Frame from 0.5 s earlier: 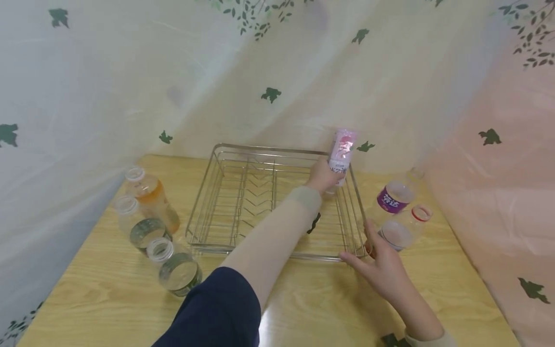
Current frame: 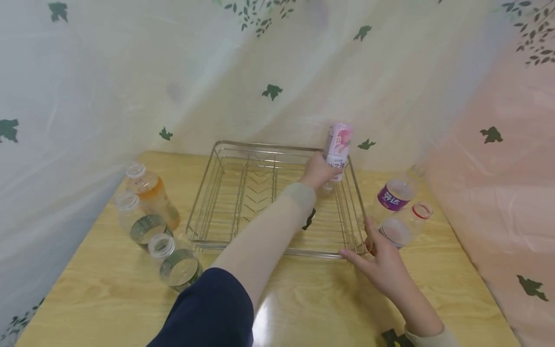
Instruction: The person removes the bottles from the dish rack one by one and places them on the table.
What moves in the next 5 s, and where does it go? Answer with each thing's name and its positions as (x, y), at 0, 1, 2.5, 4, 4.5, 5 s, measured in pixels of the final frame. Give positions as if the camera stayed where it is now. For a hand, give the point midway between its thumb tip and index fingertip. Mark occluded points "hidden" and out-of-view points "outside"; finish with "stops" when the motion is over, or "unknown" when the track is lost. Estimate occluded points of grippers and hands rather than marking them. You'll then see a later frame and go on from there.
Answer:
pink-labeled plastic bottle: (336, 154) (350, 155) (326, 216) (355, 248) (383, 252) (369, 266)
left hand: (337, 166) (345, 169) (302, 222) (266, 235) (251, 244) (244, 245)
right hand: (356, 232) (357, 231) (357, 238) (368, 255) (377, 259) (362, 267)

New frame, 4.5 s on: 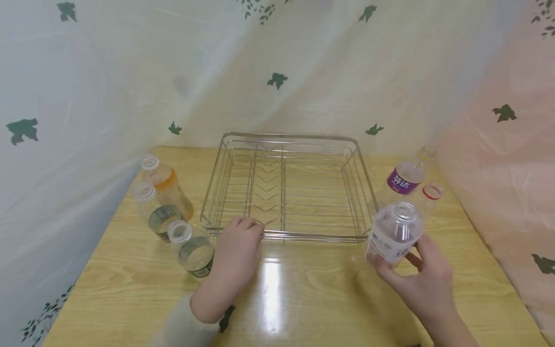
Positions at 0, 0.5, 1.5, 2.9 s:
pink-labeled plastic bottle: (393, 236) (379, 250) (375, 253) (373, 256)
right hand: (387, 243) (373, 252) (371, 251) (395, 212)

